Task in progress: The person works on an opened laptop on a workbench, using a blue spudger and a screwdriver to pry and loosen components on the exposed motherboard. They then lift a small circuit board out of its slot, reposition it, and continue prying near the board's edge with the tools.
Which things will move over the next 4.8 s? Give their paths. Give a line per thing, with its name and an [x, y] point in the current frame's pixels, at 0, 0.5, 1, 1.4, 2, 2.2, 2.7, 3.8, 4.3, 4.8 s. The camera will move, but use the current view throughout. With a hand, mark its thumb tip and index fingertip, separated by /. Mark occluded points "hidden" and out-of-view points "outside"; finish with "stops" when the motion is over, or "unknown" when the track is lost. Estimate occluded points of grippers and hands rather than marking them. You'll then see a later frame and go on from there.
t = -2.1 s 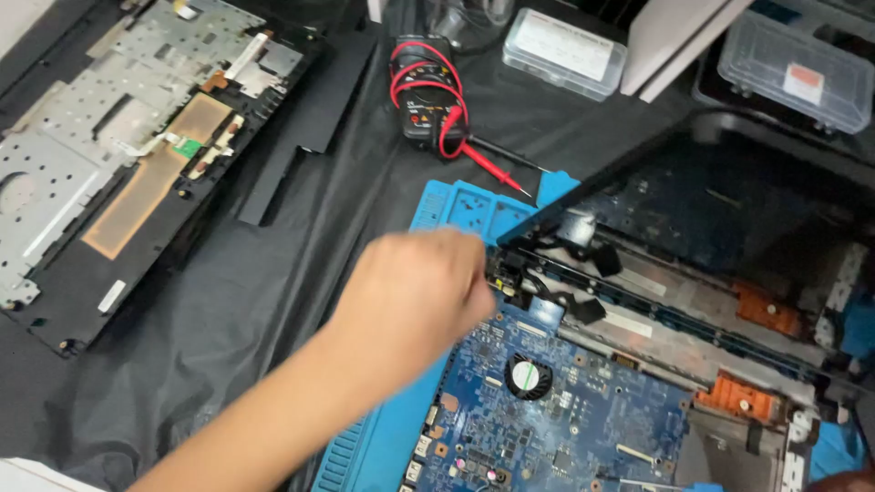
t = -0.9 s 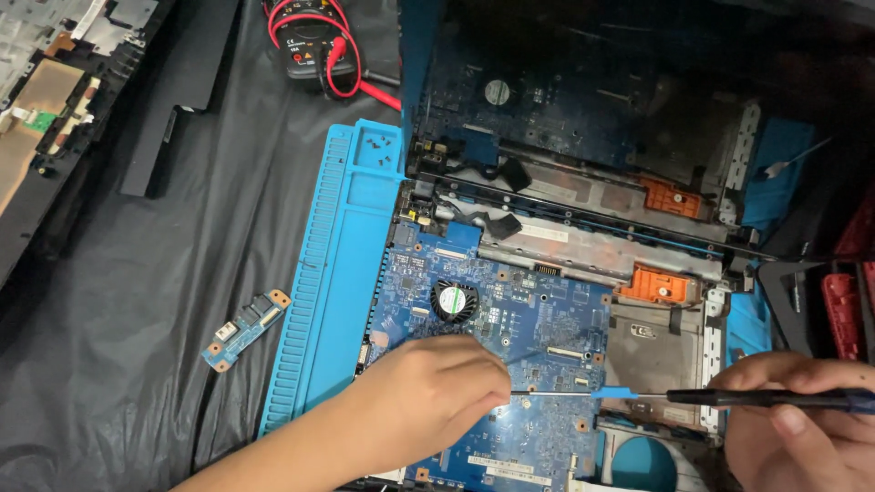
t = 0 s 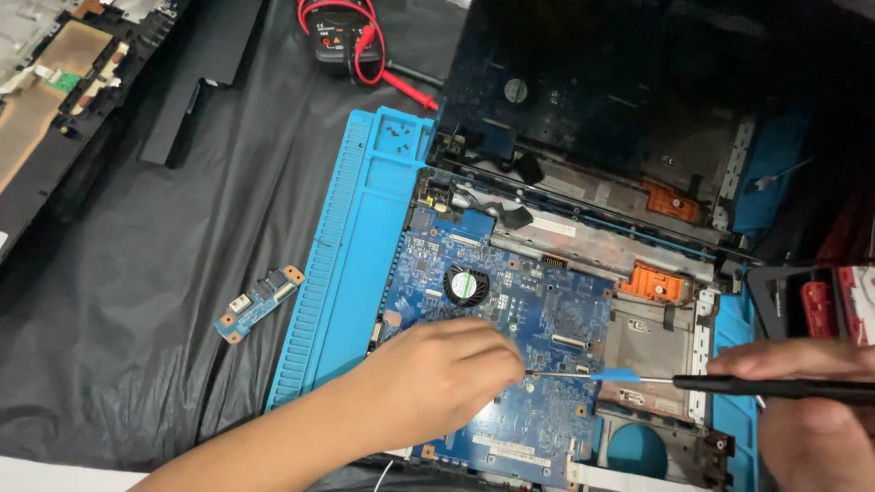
black screwdriver with blue tape on its shaft: [704, 384] [692, 404] [644, 423] [647, 414] [660, 400] [649, 396] [640, 409] hidden hidden [830, 476]
tiny black screw: hidden [542, 390] [496, 414] [497, 407] [502, 407] [505, 426] stops
left hand: [502, 387]/[506, 378] [505, 386]/[500, 369] [481, 383]/[481, 375] [479, 389]/[480, 376] [488, 406]/[488, 377] [487, 405]/[488, 376] [486, 402]/[486, 375] [548, 425]/[546, 407] [714, 356]/[708, 357] [719, 364]/[725, 364]
right hand: [815, 397]/[814, 373] [750, 417]/[774, 356] [667, 445]/[667, 387] [679, 430]/[688, 373] [702, 408]/[721, 352] [690, 407]/[698, 352] [673, 419]/[670, 368] unknown

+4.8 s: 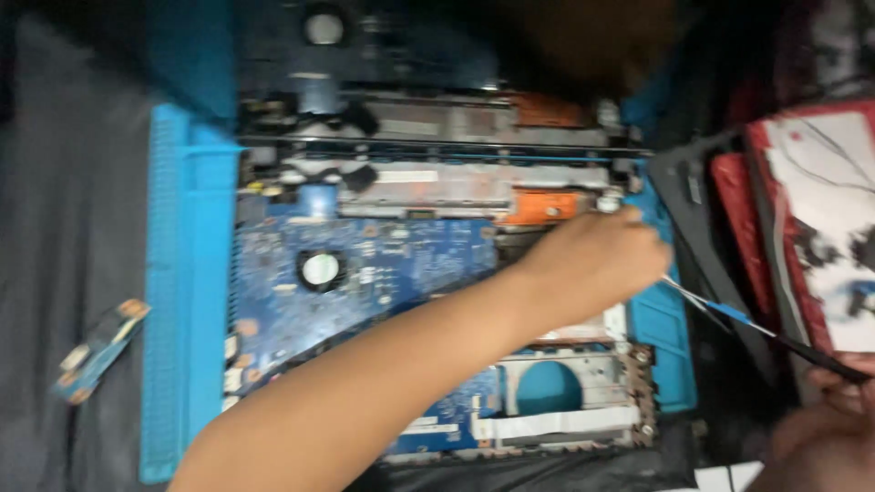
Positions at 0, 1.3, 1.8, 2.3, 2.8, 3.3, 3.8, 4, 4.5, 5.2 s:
black screwdriver with blue tape on its shaft: [779, 338] hidden [682, 322] [610, 331] [529, 338] [520, 348] [520, 347] [538, 340] [522, 355] [540, 365]
left hand: [630, 274]/[636, 273] [624, 290]/[628, 287] [631, 280]/[618, 301] [389, 363]/[387, 338] [372, 377]/[378, 342] [372, 360]/[377, 342] [376, 358]/[379, 341] [373, 357]/[375, 342] [383, 369]/[381, 350] [388, 383]/[381, 359]
right hand: outside/[871, 421] [741, 383]/[757, 351] [665, 324]/[679, 313] [642, 350]/[626, 304] [550, 352]/[528, 318] [542, 354]/[527, 328] [540, 353]/[525, 333] [562, 348]/[547, 328] [541, 364]/[527, 341] [559, 367]/[547, 344]

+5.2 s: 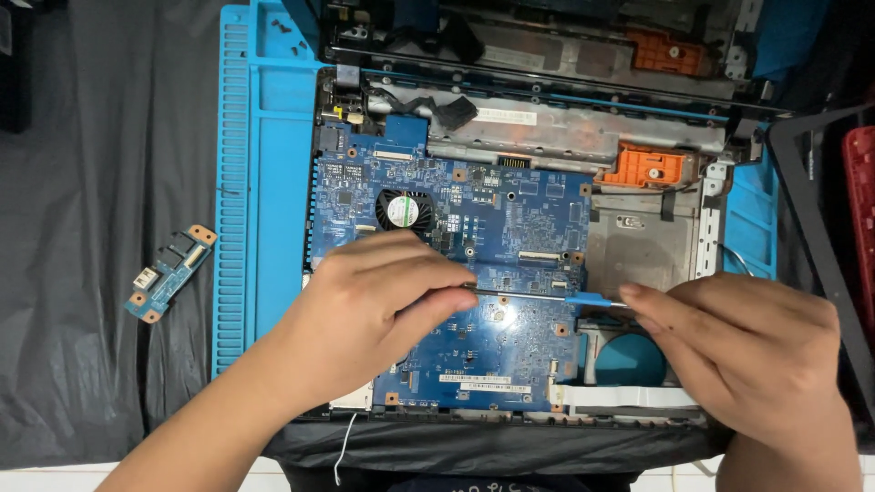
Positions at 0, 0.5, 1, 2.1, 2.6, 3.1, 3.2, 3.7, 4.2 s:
left hand: [471, 303]/[464, 278] [475, 319]/[473, 286] [472, 308]/[473, 287] [460, 320]/[460, 289] [446, 323]/[443, 302] [447, 325]/[445, 304] [445, 323]/[445, 302] [432, 327]/[444, 301] [434, 326]/[451, 299]
right hand: [642, 309]/[636, 283] [640, 320]/[628, 290] [636, 314]/[625, 286] [642, 326]/[624, 299] [660, 338]/[636, 297] [656, 343]/[633, 297] [655, 344]/[632, 298] [653, 340]/[627, 297] [661, 338]/[632, 291]

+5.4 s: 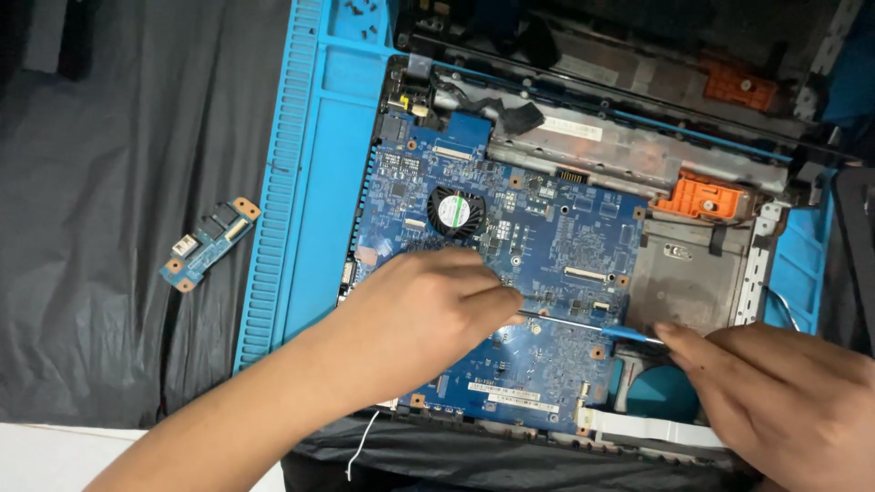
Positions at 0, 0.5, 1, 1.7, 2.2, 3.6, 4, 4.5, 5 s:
black screwdriver with blue tape on its shaft: [660, 343] [660, 339] [663, 338] [665, 344] [659, 346] [656, 347] [682, 349] [655, 338] [645, 345]
left hand: [493, 329]/[506, 305] [498, 328]/[507, 304] [490, 330]/[505, 306] [509, 339]/[500, 319] [499, 335]/[497, 317] [505, 340]/[496, 325] [497, 338]/[494, 322] [506, 347]/[491, 329] [512, 360]/[492, 337]
right hand: [694, 380]/[669, 326] [692, 371]/[669, 323] [691, 368]/[671, 324] [694, 371]/[677, 325] [684, 375]/[671, 332] [682, 374]/[667, 332] [703, 383]/[690, 338] [683, 373]/[665, 327] [672, 379]/[656, 341]

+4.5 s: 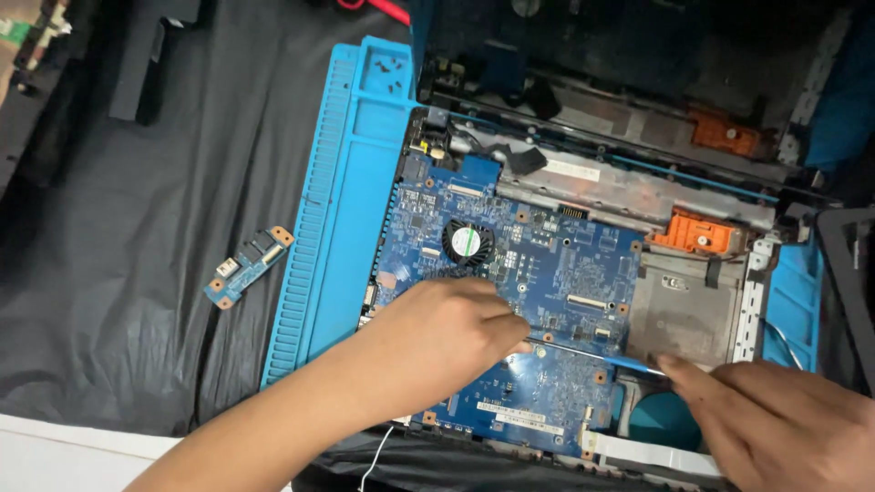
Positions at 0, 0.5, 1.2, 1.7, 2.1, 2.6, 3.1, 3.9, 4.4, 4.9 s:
black screwdriver with blue tape on its shaft: [663, 373] [656, 382] [654, 383] [645, 377] [643, 375] [644, 379] [639, 378] [689, 395] [831, 455] [850, 490]
left hand: [516, 367]/[503, 351] [522, 378]/[503, 358] [518, 372]/[504, 354] [515, 372]/[497, 354] [513, 370]/[498, 356] [507, 363]/[496, 350] [511, 370]/[494, 353] [513, 367]/[507, 349] [631, 365]/[638, 361] [653, 343]/[680, 328]
right hand: [693, 410]/[672, 362] [684, 417]/[666, 377] [684, 410]/[669, 375] [670, 407]/[656, 371] [676, 409]/[657, 372] [678, 413]/[663, 376] [671, 408]/[653, 371] [717, 429]/[697, 390] [827, 468]/[854, 460] outside

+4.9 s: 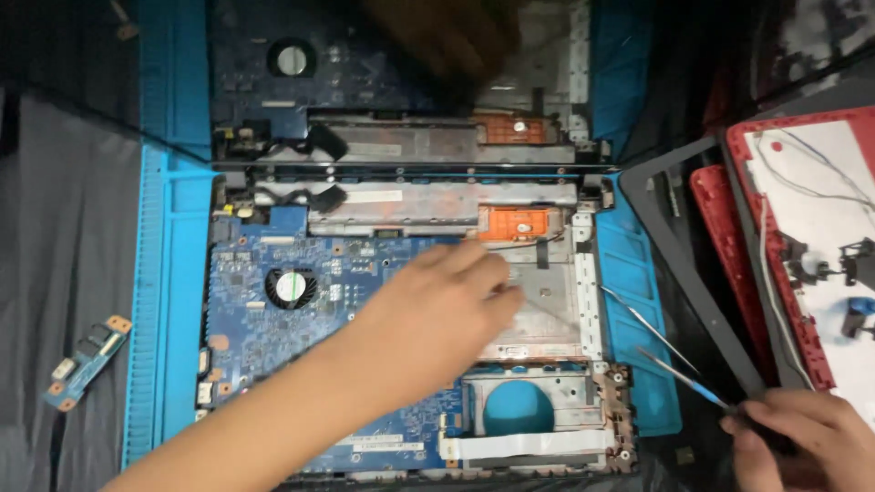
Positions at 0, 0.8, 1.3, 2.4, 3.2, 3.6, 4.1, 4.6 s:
black screwdriver with blue tape on its shaft: [731, 410] [570, 430] [620, 421] [596, 396] [549, 335] [516, 331] [493, 345] [477, 344]
left hand: [478, 333]/[496, 312] [314, 440]/[315, 413] [357, 467]/[358, 432] [367, 456]/[368, 437] [360, 471]/[345, 416] [375, 440]/[360, 394] stops
right hand: [737, 418]/[757, 413] [641, 445]/[646, 422] [683, 420]/[702, 395] [678, 385]/[675, 364] [592, 347]/[601, 328] [546, 347]/[562, 336] [521, 353]/[529, 320] [508, 355]/[517, 306]

